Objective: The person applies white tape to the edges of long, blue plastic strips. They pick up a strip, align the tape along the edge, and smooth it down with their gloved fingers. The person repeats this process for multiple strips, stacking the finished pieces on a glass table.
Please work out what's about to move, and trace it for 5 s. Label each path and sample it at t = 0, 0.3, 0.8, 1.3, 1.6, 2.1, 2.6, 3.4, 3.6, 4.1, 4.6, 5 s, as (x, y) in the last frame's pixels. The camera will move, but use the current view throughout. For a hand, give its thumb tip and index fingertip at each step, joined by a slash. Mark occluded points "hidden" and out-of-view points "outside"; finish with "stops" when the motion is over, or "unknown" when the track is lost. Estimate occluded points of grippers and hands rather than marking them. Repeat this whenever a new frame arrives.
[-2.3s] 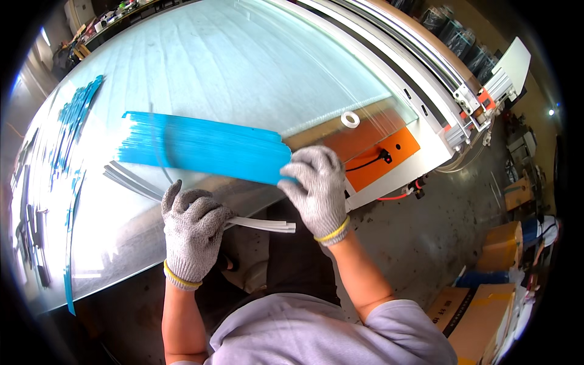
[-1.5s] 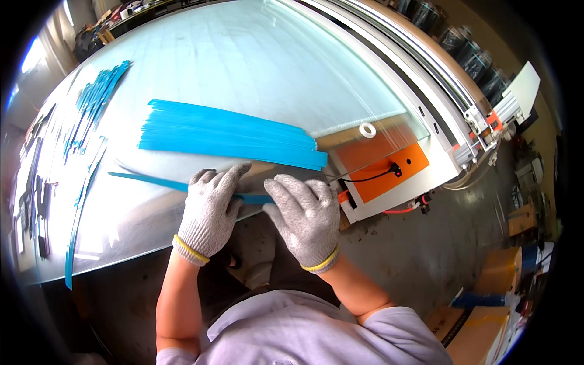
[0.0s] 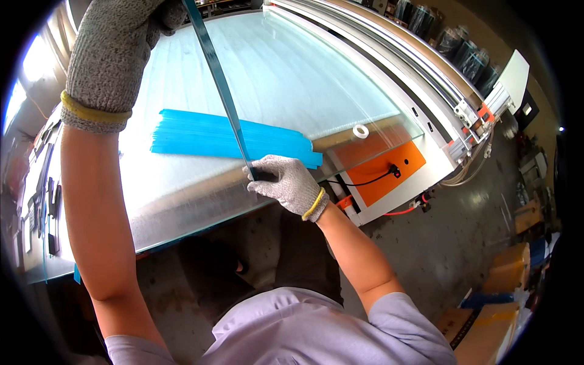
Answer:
bundle of blue plastic strips: (224, 91) (208, 77) (205, 75) (217, 76) (168, 132) (204, 198) (209, 199) (226, 213) (229, 213) (228, 213) (223, 215) (222, 214)
right hand: (250, 188)/(247, 172) (246, 187)/(245, 171) (245, 188)/(243, 171) (247, 191)/(243, 176) (256, 194)/(253, 176) (288, 195)/(291, 182) (294, 184)/(293, 161) (305, 222)/(322, 187) (306, 224)/(324, 189) (305, 224)/(323, 191) (321, 196)/(323, 180) (348, 133)/(354, 121)

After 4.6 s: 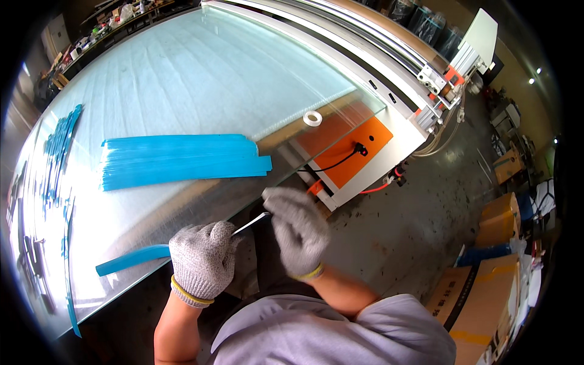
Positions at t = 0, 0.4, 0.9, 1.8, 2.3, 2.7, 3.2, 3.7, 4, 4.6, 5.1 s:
bundle of blue plastic strips: (178, 248) (178, 247) (165, 239) (179, 229) (179, 239) (180, 243) (174, 242) (168, 242) (169, 243) (181, 235) (227, 234)
white tape roll: (313, 119) (310, 113) (288, 133) (269, 166) (252, 196) (255, 215) (250, 233) hidden hidden hidden (368, 185)
left hand: (234, 241)/(228, 237) (235, 234)/(227, 234) (220, 216)/(213, 223) (238, 206)/(236, 218) (248, 237)/(234, 243) (241, 243)/(231, 251) (231, 227)/(226, 243) (239, 217)/(227, 217) (237, 244)/(226, 242) (237, 230)/(225, 228) (181, 251)/(177, 241)
right hand: (278, 207)/(274, 191) (302, 123)/(307, 109) (293, 136)/(291, 113) (253, 214)/(248, 197) (288, 179)/(261, 171) (278, 218)/(276, 230) (259, 242)/(259, 228) (239, 225)/(242, 208) (247, 230)/(249, 218) (278, 208)/(287, 186) (345, 188)/(370, 172)

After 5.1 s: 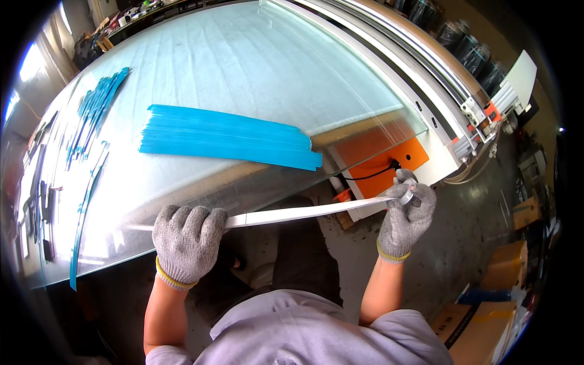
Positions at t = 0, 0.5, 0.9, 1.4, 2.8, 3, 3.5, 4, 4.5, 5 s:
bundle of blue plastic strips: (272, 216) (263, 193) (281, 172) (272, 182) (263, 171) (263, 182) (275, 196) (275, 191) (283, 193) (134, 183)
white tape roll: (407, 196) (380, 159) (328, 168) (257, 181) (260, 192) (259, 182) (263, 188) (277, 211) hidden hidden
left hand: (219, 225)/(218, 214) (232, 213)/(230, 217) (248, 193)/(252, 202) (252, 197)/(245, 199) (243, 189)/(241, 194) (251, 195)/(246, 199) (263, 207)/(256, 206) (254, 209)/(256, 221) (259, 218)/(258, 227) (123, 226)/(130, 236)
right hand: (385, 195)/(411, 185) (382, 169)/(383, 158) (259, 200)/(254, 190) (274, 189)/(285, 147) (262, 198)/(268, 192) (264, 199)/(267, 192) (275, 189)/(263, 171) (282, 217)/(283, 204) (268, 224)/(271, 221) (358, 143)/(365, 127)

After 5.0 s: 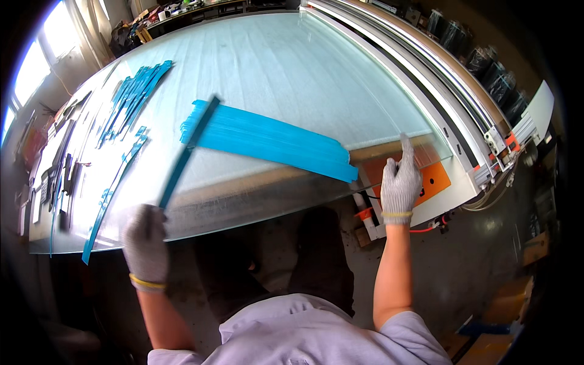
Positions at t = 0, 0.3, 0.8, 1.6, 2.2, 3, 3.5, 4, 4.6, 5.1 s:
bundle of blue plastic strips: (178, 169) (109, 189) (112, 193) stops
wide pile of blue strips: (269, 140) (269, 140) (263, 141) (282, 151) stops
left hand: (157, 209)/(163, 219) (100, 201)/(98, 200) (253, 205)/(256, 178) (277, 209)/(286, 181) (284, 209)/(286, 201) (281, 210)/(284, 202) (284, 210)/(289, 205) (280, 209)/(292, 191) (283, 206)/(287, 200) (281, 210)/(293, 195)
right hand: (391, 161)/(398, 147) (380, 146)/(390, 125) (312, 173)/(326, 139) (332, 219)/(337, 224) (334, 213)/(336, 220) (331, 223)/(340, 222) (335, 208)/(334, 214) (336, 213)/(343, 213) (346, 198)/(344, 209) (340, 203)/(342, 205)

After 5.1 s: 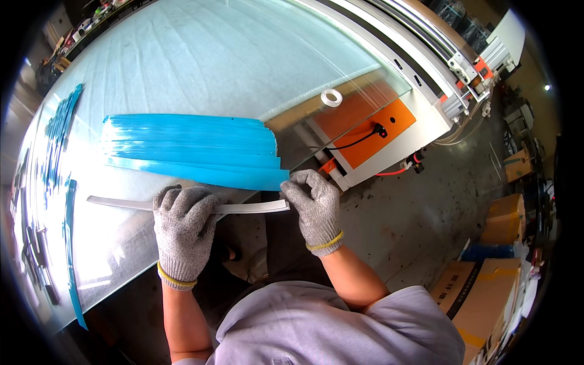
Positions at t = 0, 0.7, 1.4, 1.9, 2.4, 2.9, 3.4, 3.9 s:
bundle of blue plastic strips: (187, 207) (185, 209) (182, 205) (164, 215) (183, 230) (109, 103) (126, 100) (176, 213)
wide pile of blue strips: (193, 151) (191, 147) (189, 130) stops
left hand: (212, 216)/(217, 196) (215, 213)/(218, 201) (215, 212)/(220, 196) (230, 219)/(231, 179) (229, 260)/(221, 224) unknown
right hand: (281, 184)/(285, 185) (281, 172)/(290, 161) (292, 183)/(273, 150) (256, 216)/(243, 192) (271, 252)/(266, 227) (218, 198)/(212, 178) (217, 192)/(216, 172) (273, 205)/(268, 183)

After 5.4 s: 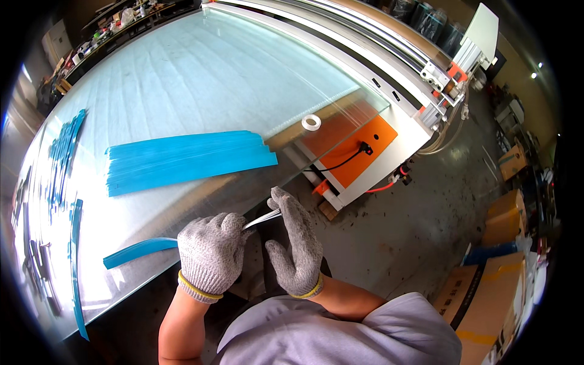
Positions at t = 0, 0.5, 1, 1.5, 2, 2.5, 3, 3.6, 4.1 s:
left hand: (244, 233)/(237, 229) (244, 233)/(237, 231) (237, 223)/(230, 220) (247, 232)/(241, 225) (247, 232)/(238, 230) (238, 226)/(230, 222) (236, 227)/(229, 223) stops
right hand: (268, 239)/(280, 196) (267, 240)/(280, 197) (272, 242)/(267, 219) (256, 211)/(273, 188) (265, 206)/(274, 193) (271, 226)/(275, 180) (269, 230)/(273, 189) unknown

